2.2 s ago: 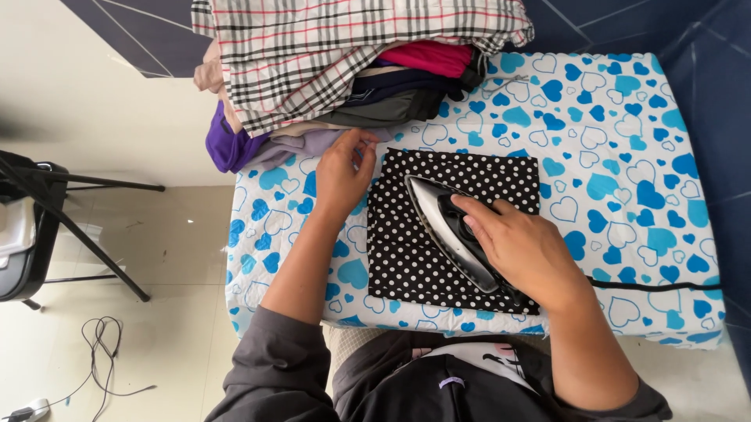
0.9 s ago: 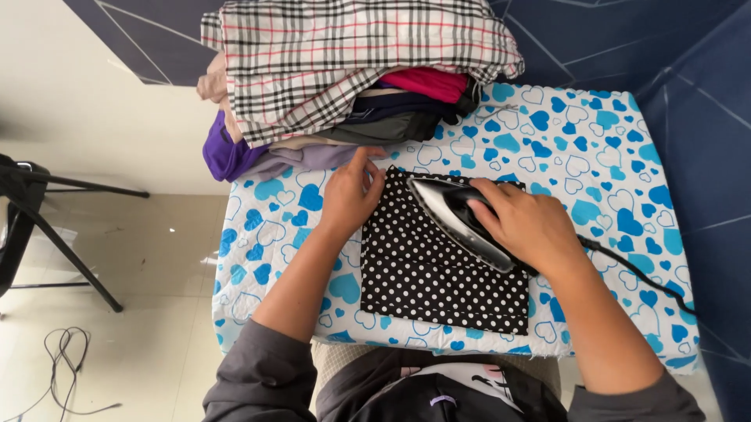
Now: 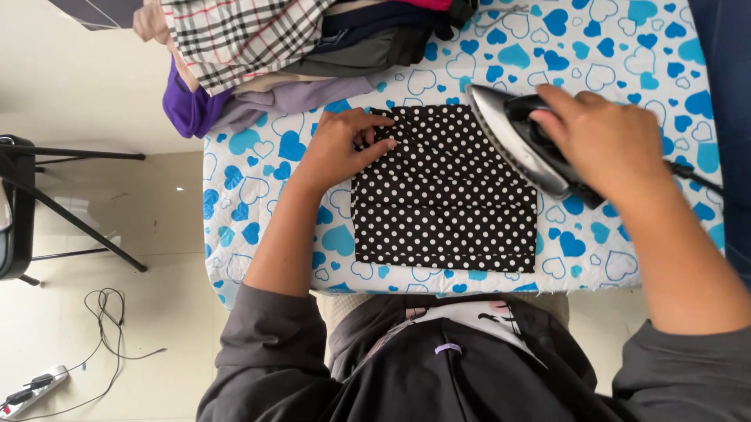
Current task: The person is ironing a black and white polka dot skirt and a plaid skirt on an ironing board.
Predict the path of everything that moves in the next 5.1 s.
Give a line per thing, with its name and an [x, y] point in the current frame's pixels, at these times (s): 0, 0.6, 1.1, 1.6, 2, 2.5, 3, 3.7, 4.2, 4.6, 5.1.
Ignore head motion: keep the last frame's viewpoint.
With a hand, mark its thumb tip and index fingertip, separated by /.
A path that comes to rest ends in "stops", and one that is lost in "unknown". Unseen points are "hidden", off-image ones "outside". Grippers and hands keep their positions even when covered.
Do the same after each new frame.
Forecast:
black and silver iron: [530, 143] [450, 231] [446, 240] [455, 222] [439, 195] [488, 173] [497, 154] outside outside outside outside
black polka dot skirt: [444, 190] [444, 190] [444, 190] [444, 190] [444, 190] [444, 190] [444, 190] [506, 170] [536, 121] [575, 95] [665, 21]
left hand: [392, 144]/[392, 125] [381, 133]/[392, 122] [384, 139]/[391, 124] [348, 93]/[359, 87] [313, 84]/[327, 80] [311, 86]/[327, 85] [347, 112]/[354, 114] [479, 201]/[490, 142] [501, 92]/[555, 50] [538, 139]/[537, 78] [613, 62]/[635, 8]
right hand: [538, 116]/[544, 86] [464, 238]/[485, 214] [451, 258]/[474, 229] [466, 235]/[498, 211] [428, 206]/[461, 181] [488, 175]/[522, 157] [485, 140]/[518, 124] outside outside outside outside

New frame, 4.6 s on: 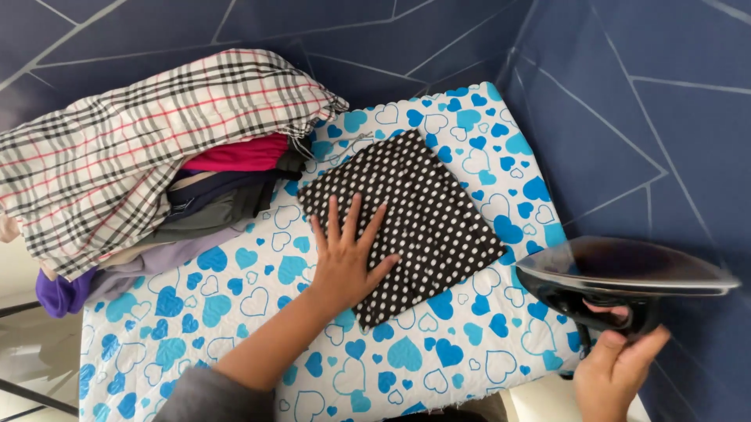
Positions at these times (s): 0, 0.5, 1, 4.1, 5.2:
black and silver iron: [610, 285] [629, 278] [607, 268] [569, 419] [569, 419]
black polka dot skirt: [401, 226] [471, 144] [458, 160] outside outside
white plaid shorts: [141, 147] [141, 147] [141, 147] [229, 318] [324, 330]
left hand: [398, 258]/[381, 205] [455, 171]/[458, 127] [427, 142]/[417, 115] outside [216, 301]/[191, 292]
right hand: [618, 327]/[639, 317] [638, 323]/[660, 311] [629, 305]/[667, 286] [404, 267]/[436, 217] [489, 307]/[498, 283]

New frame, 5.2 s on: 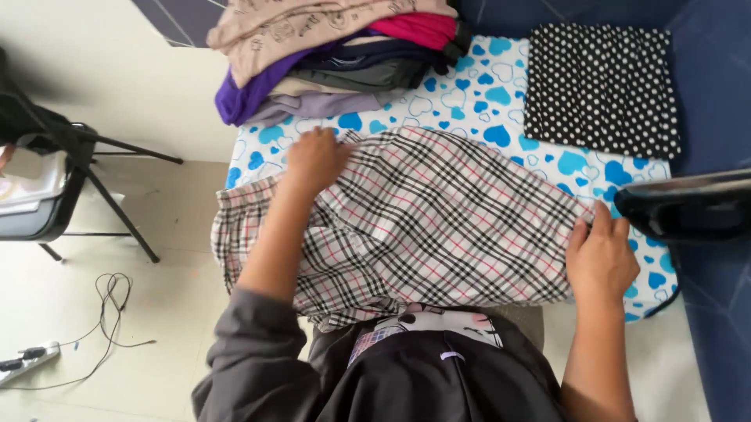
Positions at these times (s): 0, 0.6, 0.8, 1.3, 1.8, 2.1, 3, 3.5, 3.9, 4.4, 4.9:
black and silver iron: [692, 207] [692, 207] [692, 207] [692, 207] [692, 207] [692, 207] [692, 207] [600, 212] [538, 216] [470, 219] [476, 224]
white plaid shorts: [405, 223] [417, 213] [414, 224] [416, 194] [407, 202] [396, 208] [387, 208] [383, 201] stops
left hand: [352, 146]/[329, 137] [208, 130]/[213, 123] outside/[38, 116] [249, 112]/[234, 95] [294, 196]/[264, 187] [275, 208]/[243, 180] [387, 261]/[377, 249] [382, 252]/[386, 253] [381, 252]/[386, 250] [363, 240]/[370, 249] [302, 191]/[290, 193]
right hand: [584, 223]/[599, 205] [728, 237]/[717, 237] unknown

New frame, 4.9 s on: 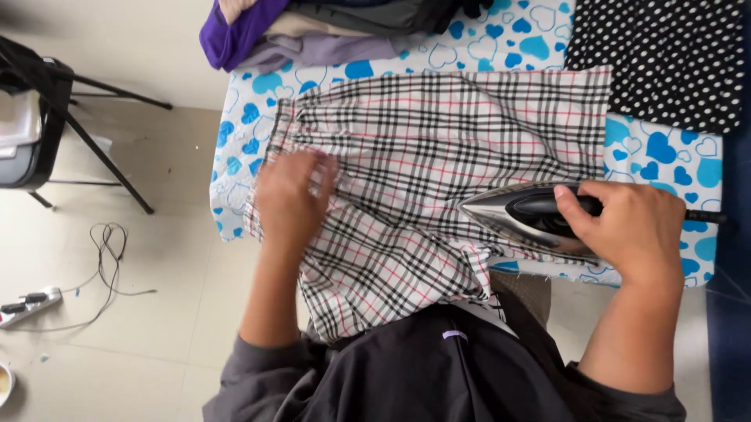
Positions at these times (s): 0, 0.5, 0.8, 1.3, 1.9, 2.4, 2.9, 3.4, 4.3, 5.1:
black and silver iron: [537, 217] [502, 211] [458, 193] [430, 140] [527, 126] [388, 113] [403, 117] [523, 139] [472, 75] [468, 82]
white plaid shorts: [422, 182] [411, 178] [402, 168] [417, 194] [413, 190] [404, 193] [411, 190] [406, 181] [410, 175] [410, 175]
left hand: [332, 164]/[318, 165] [282, 121]/[261, 130] [277, 113]/[263, 120] [282, 116]/[268, 114] [279, 117]/[269, 117] [276, 114]/[267, 116] [277, 116]/[265, 113] [274, 124]/[250, 104] [448, 251]/[470, 241] [549, 395]/[590, 395]
right hand: [563, 191]/[581, 197] [509, 187]/[541, 204] [452, 179]/[491, 174] [427, 115]/[470, 127] [538, 80]/[567, 97] [372, 80]/[411, 89] [397, 94]/[436, 104] [519, 122]/[570, 125] [460, 52]/[515, 56] [463, 52]/[507, 46]

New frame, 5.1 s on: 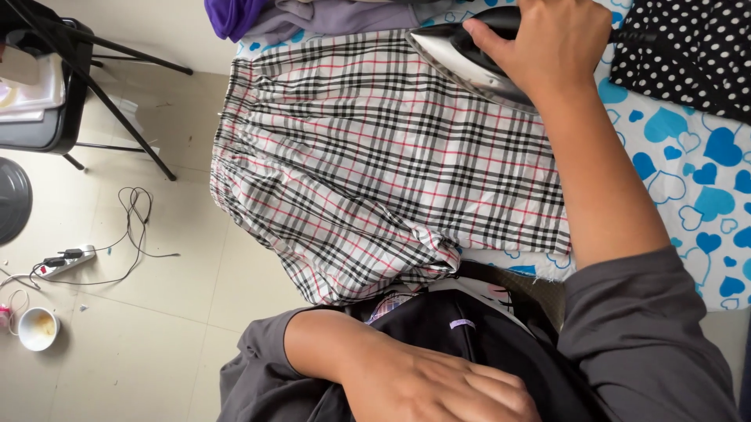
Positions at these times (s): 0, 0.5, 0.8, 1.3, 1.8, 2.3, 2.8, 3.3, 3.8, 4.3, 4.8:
black and silver iron: [481, 59] [481, 56] [485, 58] [483, 53] [480, 62] [484, 85] [482, 131] [484, 198] [455, 195] [444, 96] [322, 82]
left hand: outside outside outside [521, 314]/[515, 297] [500, 238]/[492, 248] [498, 238]/[490, 254] [504, 240]/[491, 258] [464, 257]/[460, 261] [408, 250]/[420, 247] [367, 227]/[381, 229] [369, 225]/[380, 226]
right hand: [466, 18]/[520, 10] [466, 19]/[521, 1] [467, 19]/[529, 10] [465, 18]/[527, 17] [469, 14]/[531, 34] [476, 41]/[532, 57] [475, 103]/[529, 119] [482, 177]/[541, 197] [439, 197]/[504, 176] [418, 68]/[489, 64] [290, 63]/[353, 46]

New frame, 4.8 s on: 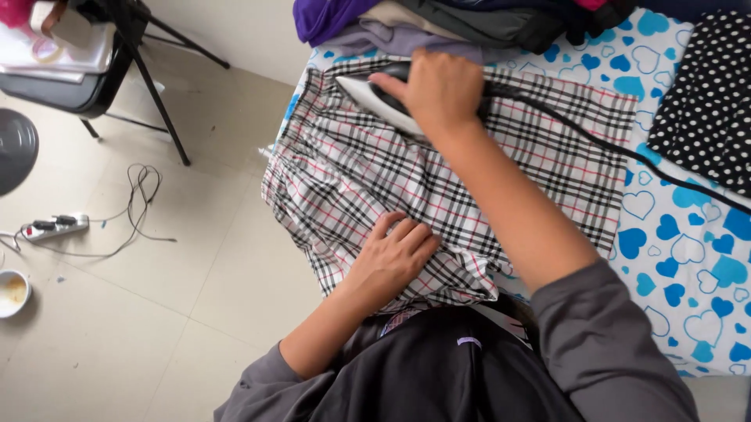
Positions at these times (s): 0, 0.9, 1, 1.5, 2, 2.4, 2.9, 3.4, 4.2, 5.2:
black and silver iron: [393, 100] [528, 133] [513, 150] [389, 142] [407, 147] [517, 194] [456, 206] [384, 177] [509, 182] [507, 165]
white plaid shorts: [425, 182] [425, 182] [425, 182] [423, 192] [431, 189] [429, 168] [430, 163] [435, 150] [422, 168] [419, 166]
left hand: [422, 237]/[432, 240] [354, 184]/[333, 154] [321, 156]/[286, 133] [290, 130]/[281, 136] [279, 130]/[278, 135] [276, 130]/[281, 140] [273, 129]/[280, 141] [278, 128]/[282, 138] [307, 79]/[297, 94] [307, 84]/[298, 94]
right hand: [369, 77]/[428, 73] [521, 109]/[569, 111] [506, 135]/[551, 133] [373, 138]/[420, 123] [396, 145]/[441, 129] [513, 185]/[557, 185] [446, 212]/[492, 189] [374, 180]/[414, 162] [499, 170]/[548, 162] [504, 145]/[556, 136]

